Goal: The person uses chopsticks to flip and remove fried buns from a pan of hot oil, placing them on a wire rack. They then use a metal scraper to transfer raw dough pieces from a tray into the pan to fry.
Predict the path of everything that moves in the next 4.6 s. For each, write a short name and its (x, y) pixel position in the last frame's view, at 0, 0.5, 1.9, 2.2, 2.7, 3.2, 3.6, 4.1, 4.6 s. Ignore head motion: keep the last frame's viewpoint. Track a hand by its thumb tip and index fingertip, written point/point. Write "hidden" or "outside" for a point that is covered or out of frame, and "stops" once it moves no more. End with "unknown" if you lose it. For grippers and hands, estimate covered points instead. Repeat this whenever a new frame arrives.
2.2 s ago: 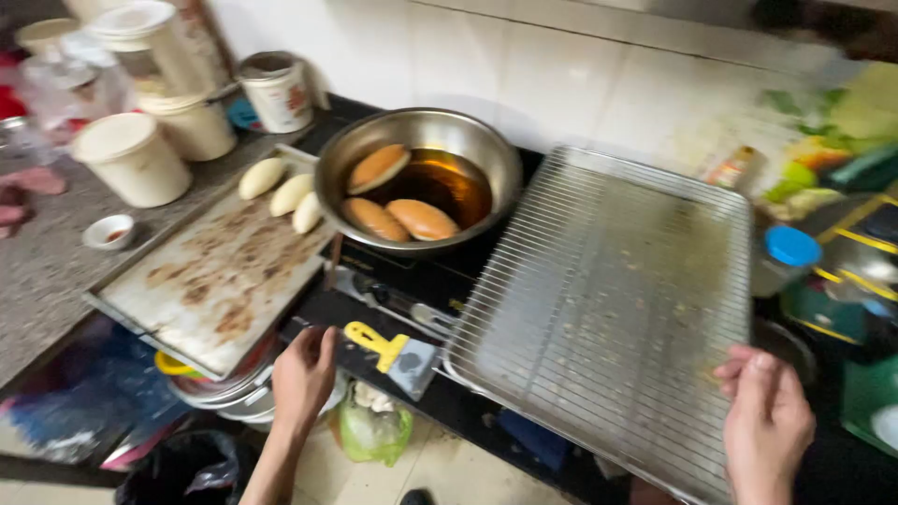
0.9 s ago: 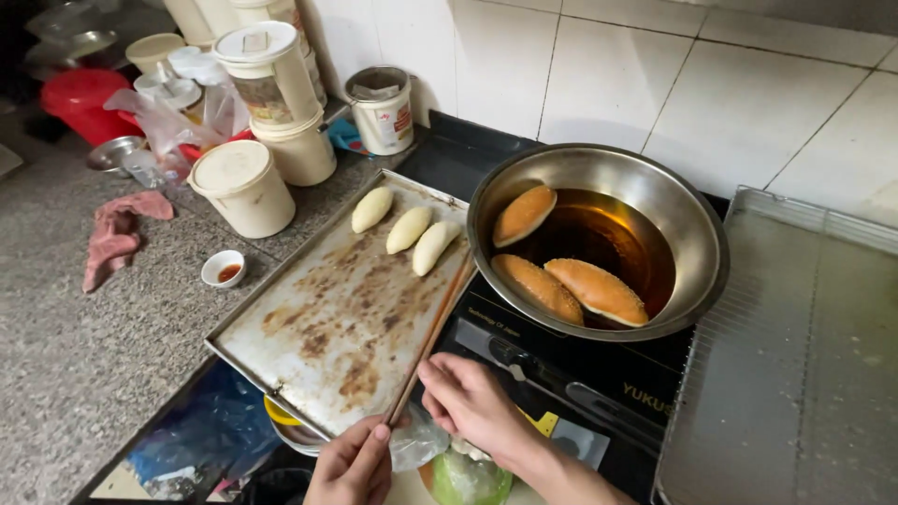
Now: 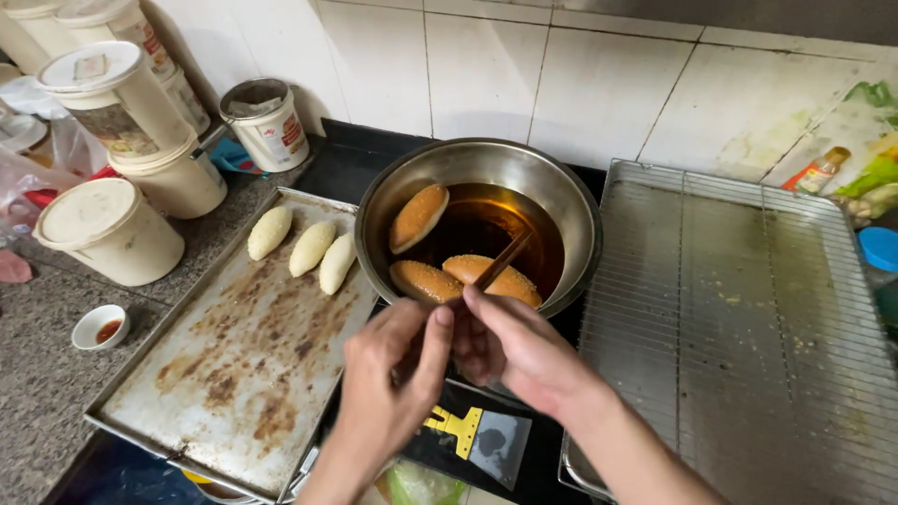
pair of wooden chopsticks: (477, 285) (471, 258) (544, 250) (549, 245) (554, 229) (588, 192) (456, 196) (487, 205) (467, 247)
golden fried bun: (494, 278) (494, 278) (497, 269) (501, 263) (517, 247) (505, 226) (512, 217) (511, 205) (511, 205)
left hand: (449, 317)/(439, 354) (475, 297)/(473, 264) (428, 256)/(439, 253) (454, 252)/(459, 251) (470, 237)/(477, 237) (437, 190)/(451, 179) (460, 222)/(461, 213) (487, 252)/(502, 216) (403, 259)/(423, 256)
right hand: (464, 291)/(447, 317) (498, 251)/(481, 237) (574, 248)/(568, 246) (576, 239)/(568, 240) (578, 228)/(574, 222) (606, 191)/(595, 186) (560, 221)/(553, 210) (501, 276)/(483, 224) (487, 243)/(460, 239)

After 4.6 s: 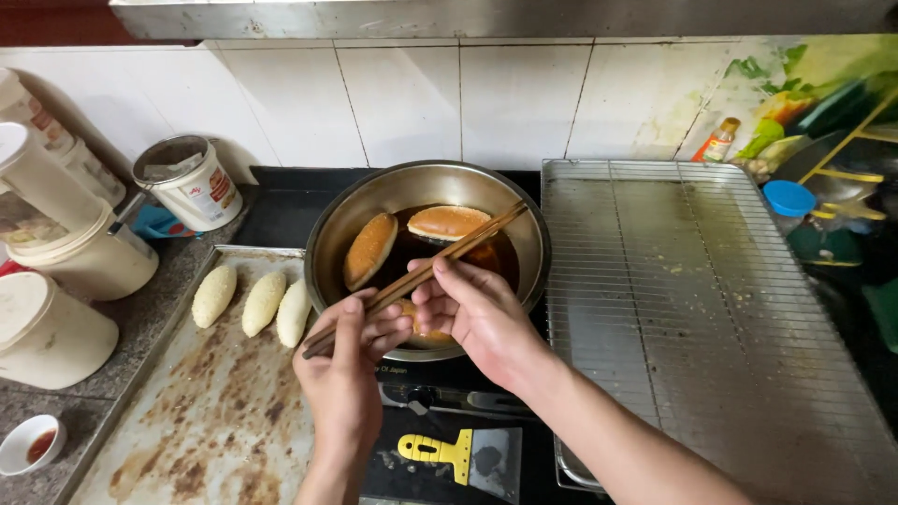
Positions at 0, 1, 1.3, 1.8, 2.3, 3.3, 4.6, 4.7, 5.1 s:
pair of wooden chopsticks: (418, 276) (447, 249) (445, 235) (442, 218) (440, 210) (462, 207) (465, 224) (474, 225) (505, 245)
golden fried bun: (452, 223) (452, 223) (450, 217) (441, 213) (443, 204) (467, 172) (463, 185) (468, 187) (494, 207)
left hand: (355, 302)/(376, 294) (460, 264)/(454, 260) (458, 271)/(440, 259) (432, 252)/(437, 245) (435, 245)/(444, 228) (449, 231)/(458, 216) (470, 248)/(471, 227) (474, 251)/(476, 230) (514, 270)/(509, 249)
right hand: (437, 267)/(410, 269) (581, 256)/(555, 266) (641, 270)/(614, 277) (659, 290)/(632, 297) (655, 294)/(628, 302) (636, 300)/(609, 306) (702, 295)/(672, 300) (726, 293)/(695, 299) (767, 293)/(737, 302)

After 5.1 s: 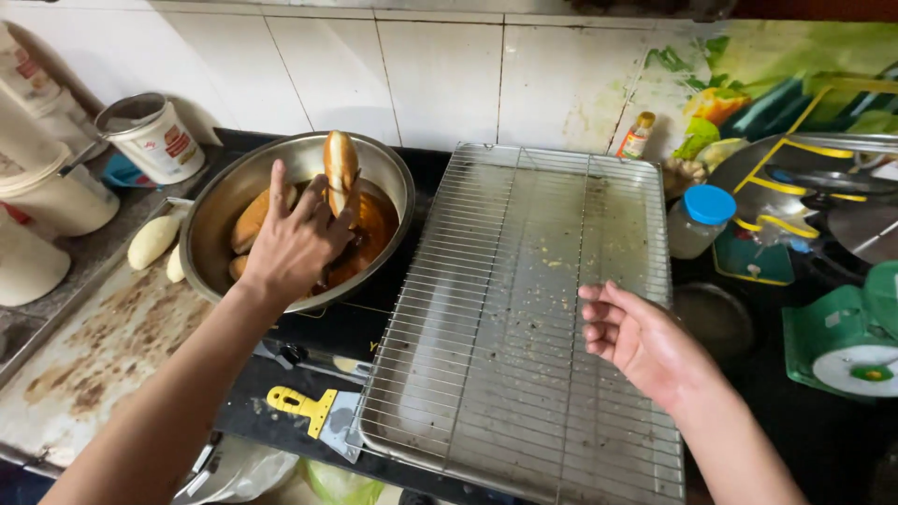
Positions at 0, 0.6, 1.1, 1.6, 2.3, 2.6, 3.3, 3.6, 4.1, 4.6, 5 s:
pair of wooden chopsticks: (344, 208) (341, 205) (340, 202) (336, 200) (478, 222) (606, 226) (687, 173) (578, 202) (570, 242) (590, 247) (369, 196)
golden fried bun: (340, 171) (334, 173) (334, 170) (328, 165) (482, 142) (584, 182) (593, 190) (616, 187) (606, 190) (618, 189) (620, 191)
left hand: (350, 233)/(351, 213) (344, 235)/(344, 214) (341, 231)/(345, 210) (338, 228)/(342, 208) (477, 230)/(483, 205) (629, 255)/(623, 239) (693, 211)/(688, 198) (612, 200)/(598, 214) (589, 232)/(579, 252) (608, 232)/(599, 254) (387, 173)/(383, 211)
right hand: (609, 286)/(583, 292) (597, 277)/(571, 284) (592, 274)/(567, 281) (597, 276)/(572, 283) (665, 299)/(636, 300) (726, 327)/(691, 325) (731, 357)/(701, 353) (721, 325)/(692, 324) (712, 318)/(684, 319) (720, 321)/(691, 322) (639, 275)/(614, 281)

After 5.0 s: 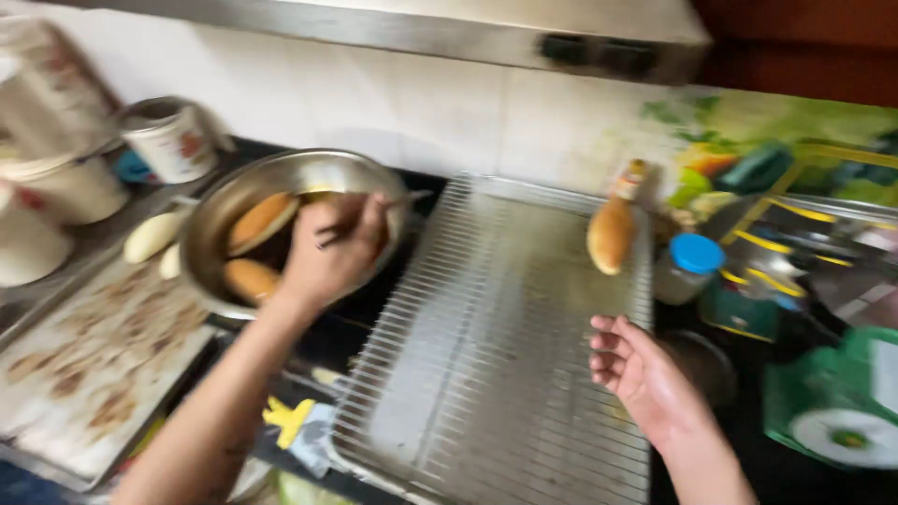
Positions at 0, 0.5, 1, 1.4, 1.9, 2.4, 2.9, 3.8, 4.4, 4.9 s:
pair of wooden chopsticks: (362, 220) (201, 220) (202, 209) (200, 220) (238, 227) (270, 196) (272, 208) (315, 208) (313, 195) (301, 207)
golden fried bun: (262, 222) (262, 222) (263, 228) (271, 230) (295, 221) (318, 215) (317, 200) (329, 197) (338, 179) (330, 160)
left hand: (382, 200)/(374, 236) (228, 203)/(221, 223) (214, 204)/(204, 223) (214, 214)/(196, 237) (250, 216)/(230, 241) (290, 190)/(281, 211) (288, 212)/(280, 218) (312, 229)/(317, 219) (311, 217)/(328, 199) (298, 213)/(328, 189)
right hand: (621, 322)/(597, 325) (508, 295)/(490, 302) (479, 295)/(464, 300) (453, 293)/(437, 300) (463, 301)/(447, 306) (478, 307)/(463, 311) (491, 307)/(474, 311) (505, 318)/(487, 321) stops

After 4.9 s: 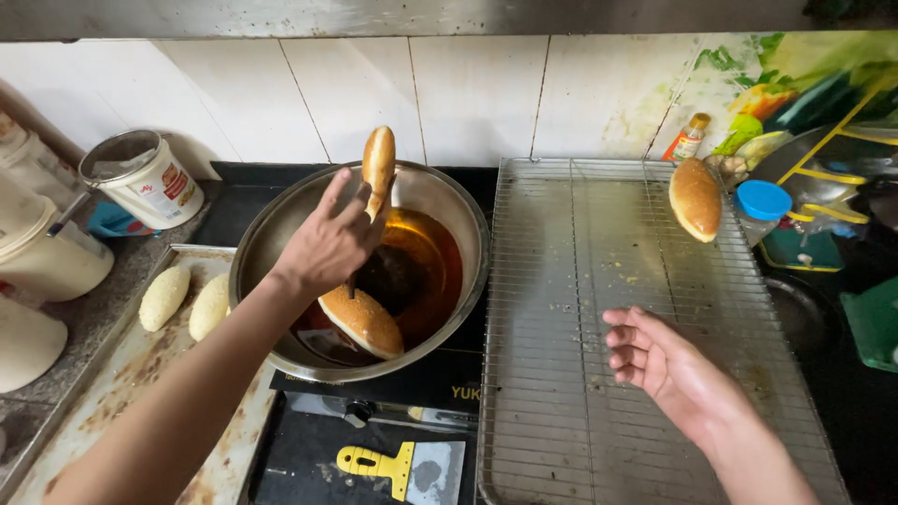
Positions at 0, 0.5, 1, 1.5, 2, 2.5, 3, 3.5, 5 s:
pair of wooden chopsticks: (368, 231) (386, 250) (399, 249) (405, 249) (407, 249) (407, 251) (411, 250) (600, 210) (573, 165)
golden fried bun: (377, 171) (388, 181) (394, 186) (396, 188) (395, 187) (394, 188) (398, 176) (594, 140) (628, 194)
left hand: (364, 239)/(394, 205) (376, 259)/(410, 217) (387, 267)/(413, 229) (390, 267)/(427, 218) (398, 265)/(424, 217) (394, 266)/(422, 223) (411, 261)/(425, 221) (594, 245)/(613, 214) (599, 152)/(584, 171)
right hand: (632, 315)/(604, 319) (652, 316)/(622, 323) (678, 319)/(646, 326) (691, 313)/(658, 321) (695, 310)/(661, 318) (696, 312)/(663, 321) (705, 312)/(673, 321) (767, 322)/(729, 327) (859, 366)/(810, 365)

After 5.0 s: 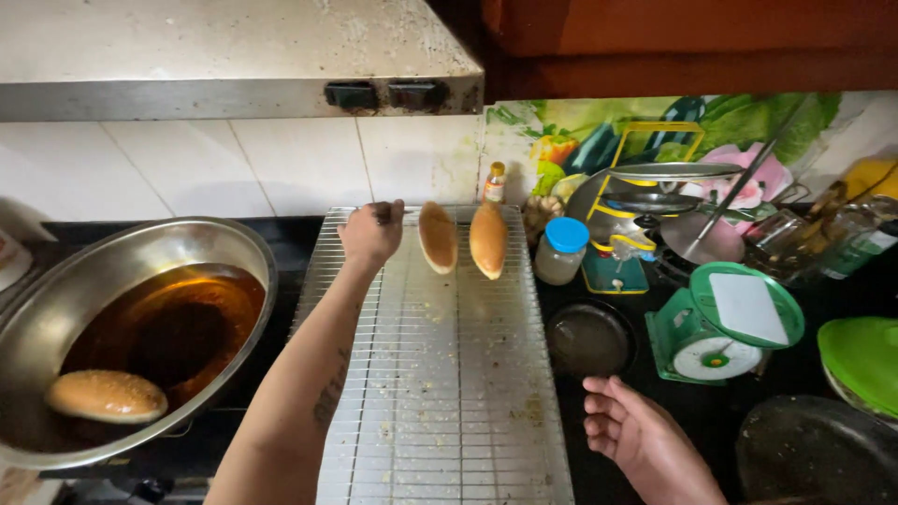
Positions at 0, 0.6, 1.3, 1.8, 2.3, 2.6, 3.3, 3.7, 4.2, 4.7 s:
pair of wooden chopsticks: (383, 213) (400, 217) (389, 248) (128, 268) outside outside (18, 380) (42, 342) (122, 310) (143, 304)
golden fried bun: (107, 397) (107, 397) (107, 397) (107, 397) (107, 397) outside (1, 371) (27, 336) (106, 291) (125, 284)
left hand: (401, 201)/(399, 218) (415, 200)/(408, 227) (399, 232)/(405, 254) (138, 247)/(172, 248) outside outside (38, 372)/(57, 371) (54, 331)/(64, 345) (148, 313)/(145, 315) (167, 328)/(152, 322)
right hand: (616, 382)/(586, 385) (596, 380)/(569, 382) (573, 363)/(547, 367) (474, 343)/(455, 351) (368, 341)/(354, 352) (355, 343)/(341, 353) (353, 352)/(339, 361) (368, 354)/(353, 362) (395, 346)/(379, 356) (408, 349)/(392, 358)

